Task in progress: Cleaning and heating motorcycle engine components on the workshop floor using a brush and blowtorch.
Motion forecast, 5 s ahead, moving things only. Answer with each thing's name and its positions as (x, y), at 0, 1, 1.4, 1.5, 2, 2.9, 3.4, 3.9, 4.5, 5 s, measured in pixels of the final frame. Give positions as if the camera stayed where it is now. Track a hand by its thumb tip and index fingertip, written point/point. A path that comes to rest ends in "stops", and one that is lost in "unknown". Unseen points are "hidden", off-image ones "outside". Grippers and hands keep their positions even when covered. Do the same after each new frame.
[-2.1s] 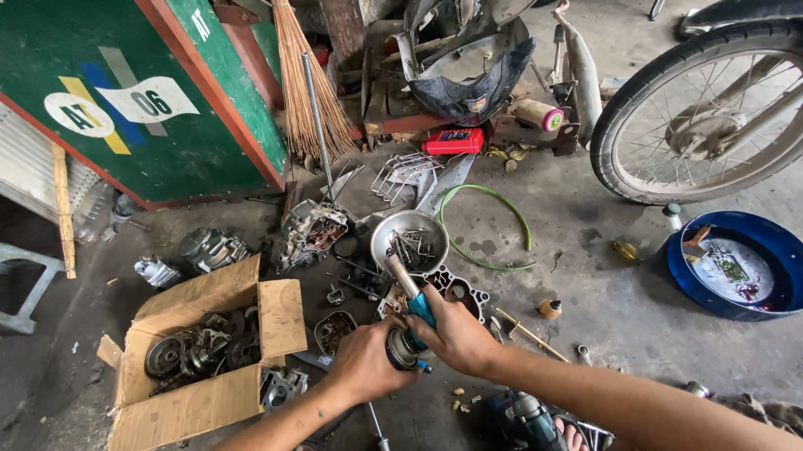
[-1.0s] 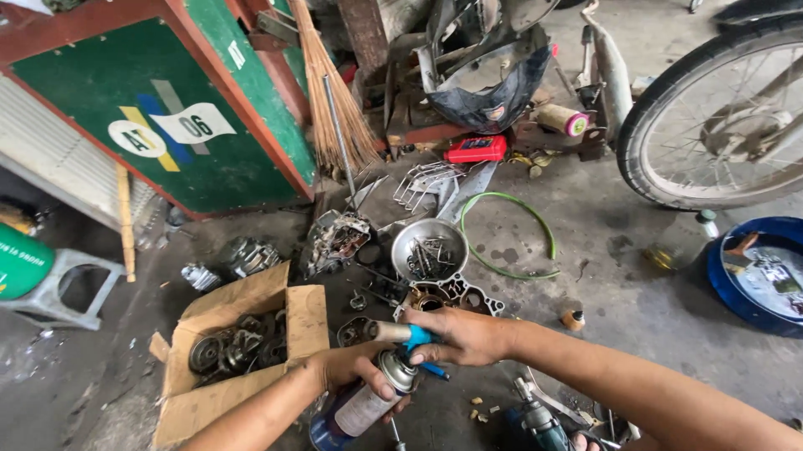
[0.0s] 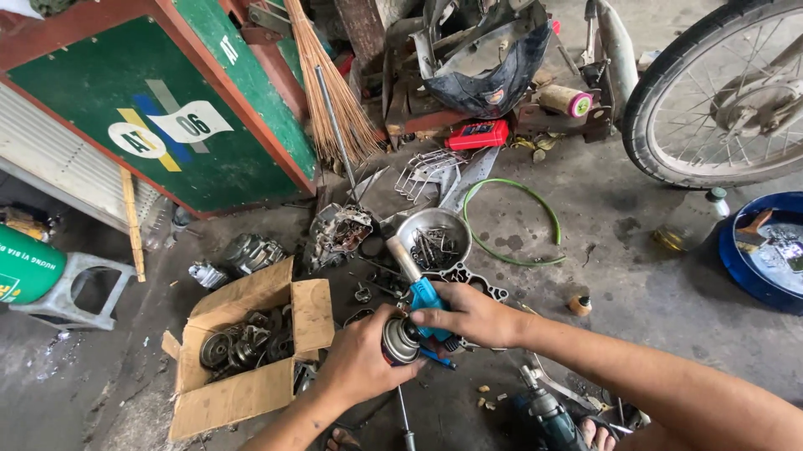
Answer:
blue blowtorch head with metal nozzle: (424, 298) (443, 289) (443, 298) (443, 296) (444, 289) (459, 258) (449, 272) (444, 279) (448, 273) (452, 278)
dark blue butane gas canister: (383, 345) (362, 335) (366, 361) (366, 360) (356, 355) (408, 376) (411, 374) (408, 382) (410, 382) (392, 361)
left hand: (422, 365)/(405, 318) (417, 334)/(393, 298) (424, 361)/(400, 311) (426, 362)/(401, 312) (414, 352)/(390, 304) (435, 349)/(426, 308) (424, 325)/(420, 309) (408, 314)/(418, 317) (409, 309)/(426, 321) (421, 319)/(411, 304)
right hand: (416, 323)/(415, 320) (438, 294)/(420, 301) (443, 289)/(443, 321) (442, 288)/(443, 320) (439, 294)/(424, 291) (454, 258)/(447, 250) (449, 276)/(440, 261) (446, 288)/(439, 264) (449, 283)/(445, 260) (438, 276)/(443, 269)

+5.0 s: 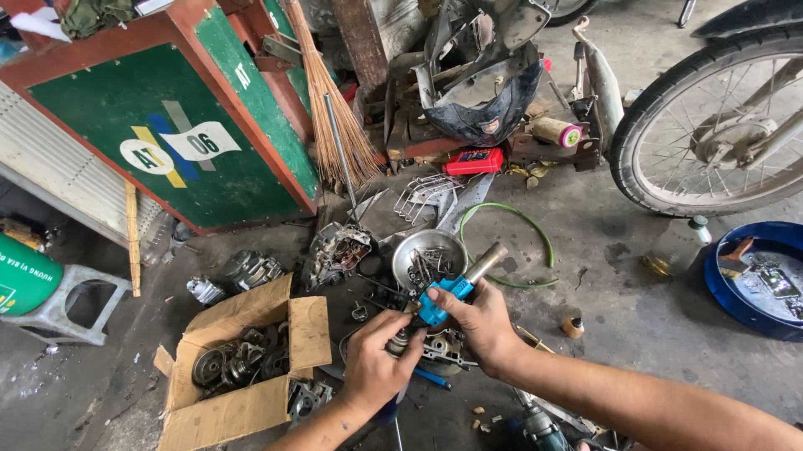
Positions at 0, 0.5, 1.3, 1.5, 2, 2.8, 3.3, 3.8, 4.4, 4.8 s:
blue blowtorch head with metal nozzle: (449, 293) (436, 341) (452, 312) (439, 310) (434, 308) (409, 299) (398, 297) (398, 299) (361, 293) (338, 296)
dark blue butane gas canister: (390, 373) (384, 354) (387, 347) (391, 352) (396, 354) (373, 359) (364, 361) (364, 363) (325, 379) (302, 385)
left hand: (419, 332)/(410, 318) (384, 319)/(357, 282) (408, 362)/(398, 322) (411, 365)/(401, 322) (416, 369)/(405, 327) (398, 370)/(387, 339) (392, 373)/(387, 342) (390, 373)/(384, 342) (351, 374)/(351, 354) (326, 383)/(330, 360)
right hand: (435, 290)/(441, 285) (429, 320)/(403, 335) (441, 303)/(439, 309) (427, 305)/(430, 302) (420, 308)/(429, 297) (400, 297)/(410, 299) (389, 300)/(397, 299) (388, 301)/(395, 300) (349, 295)/(365, 298) (323, 293)/(330, 302)

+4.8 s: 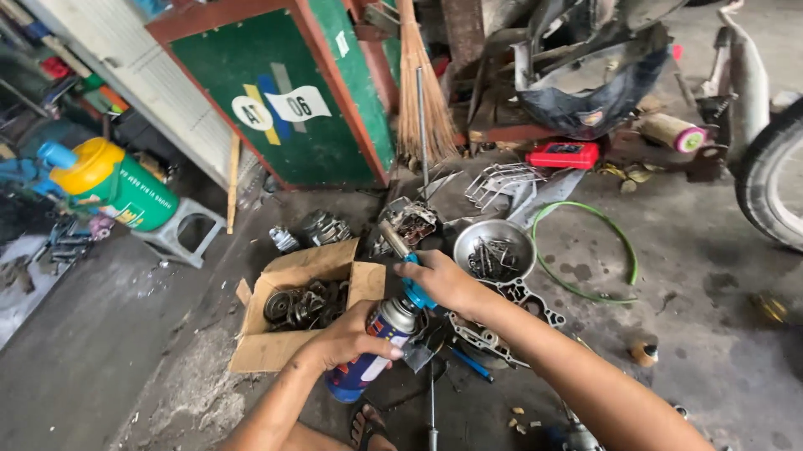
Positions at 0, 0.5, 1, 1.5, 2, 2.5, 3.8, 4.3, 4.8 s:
blue blowtorch head with metal nozzle: (413, 273) (411, 280) (417, 285) (417, 292) (416, 290) (412, 290) (407, 285) (431, 265) (423, 284)
dark blue butane gas canister: (371, 350) (382, 335) (388, 338) (384, 347) (382, 359) (381, 357) (379, 342) (382, 324) (377, 324)
left hand: (394, 353)/(398, 332) (400, 360)/(404, 315) (406, 357)/(398, 312) (405, 360)/(396, 324) (405, 364)/(398, 333) (405, 367)/(399, 335) (399, 356)/(387, 322) (399, 339)/(384, 293) (401, 337)/(382, 294)
right hand: (400, 268)/(403, 278) (396, 277)/(399, 283) (403, 291)/(414, 290) (403, 296)/(415, 292) (402, 296)/(410, 292) (399, 297)/(409, 293) (397, 292)/(399, 287) (415, 249)/(409, 256) (409, 264)/(399, 274)

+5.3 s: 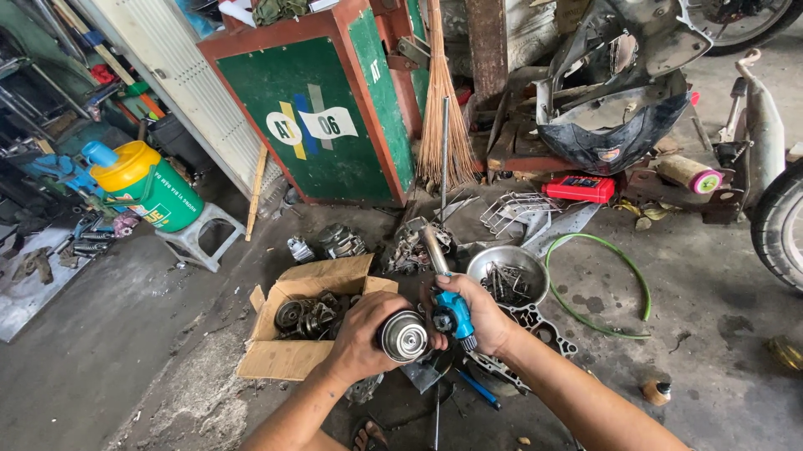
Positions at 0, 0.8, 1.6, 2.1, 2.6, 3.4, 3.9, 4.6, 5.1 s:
blue blowtorch head with metal nozzle: (449, 301) (459, 306) (460, 304) (475, 294) (472, 297) (471, 296) (470, 298) (470, 289) (454, 310)
dark blue butane gas canister: (399, 337) (406, 343) (407, 342) (409, 348) (432, 356) hidden hidden hidden hidden
left hand: (418, 346)/(405, 304) (421, 352)/(415, 308) (426, 356)/(417, 309) (435, 356)/(417, 305) (453, 375)/(455, 329) (450, 409)/(464, 398) unknown
right hand: (441, 275)/(429, 307) (455, 277)/(448, 305) (457, 277)/(450, 304) (479, 264)/(462, 290) (475, 268)/(457, 293) (474, 267)/(460, 291) (470, 267)/(456, 294) (474, 254)/(462, 282) (458, 270)/(423, 274)

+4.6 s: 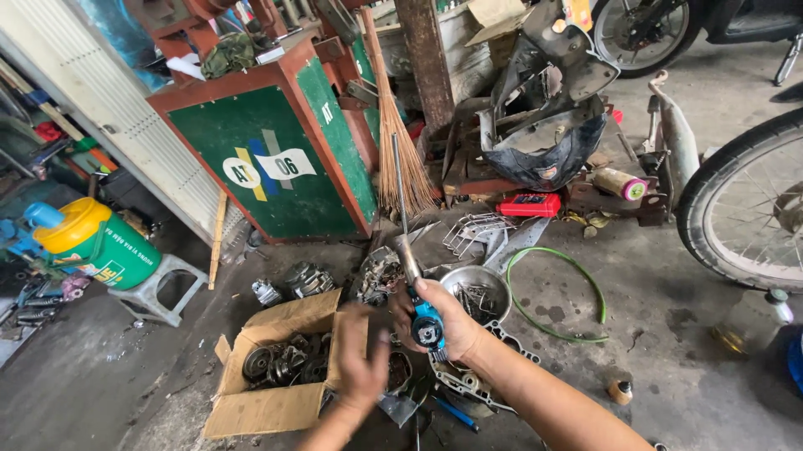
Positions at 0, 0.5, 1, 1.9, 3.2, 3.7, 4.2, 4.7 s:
blue blowtorch head with metal nozzle: (423, 316) (415, 338) (414, 340) (415, 337) (427, 323) (431, 312) (453, 283) (443, 289)
dark blue butane gas canister: hidden hidden hidden hidden hidden outside outside (445, 436)
left hand: (384, 331)/(368, 309) (427, 382)/(422, 337) (426, 377)/(416, 343) (428, 375)/(415, 340) (426, 359)/(420, 336) (415, 362)/(396, 324) outside (443, 430)/(446, 410)
right hand: (423, 282)/(415, 310) (413, 298)/(382, 306) (402, 343)/(393, 323) (413, 319)/(397, 313) (418, 291)/(415, 316) (429, 278)/(425, 294) (455, 242)/(449, 266) (443, 245)/(433, 271)

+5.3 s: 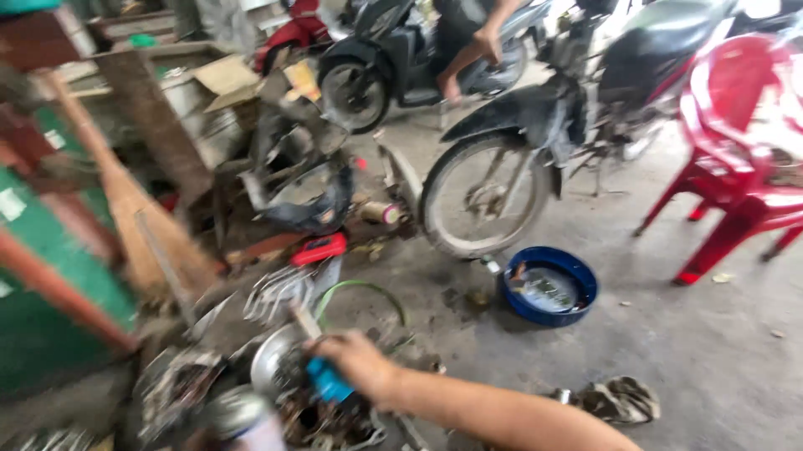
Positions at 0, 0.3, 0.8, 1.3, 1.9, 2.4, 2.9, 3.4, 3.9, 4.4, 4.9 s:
blue blowtorch head with metal nozzle: (325, 372) (340, 371) (324, 389) (319, 389) (311, 389) (307, 395) (302, 399) (302, 393) (271, 360) (316, 346) (377, 316)
dark blue butane gas canister: (247, 427) outside outside outside outside outside outside outside outside outside (348, 398)
left hand: (238, 428)/(243, 390) outside/(299, 404) outside/(300, 410) outside/(300, 406) outside/(308, 417) outside/(311, 425) outside/(304, 431) outside/(294, 423) (299, 419)/(279, 391) (322, 417)/(305, 393) outside
right hand: (311, 338)/(311, 353) (320, 345)/(326, 365) (303, 372)/(317, 384) (299, 381)/(318, 380) (293, 390)/(310, 382) (290, 395)/(305, 390) (288, 399)/(305, 396) (290, 392)/(302, 391) (297, 364)/(294, 351) (298, 373)/(293, 358) (361, 343)/(353, 325)

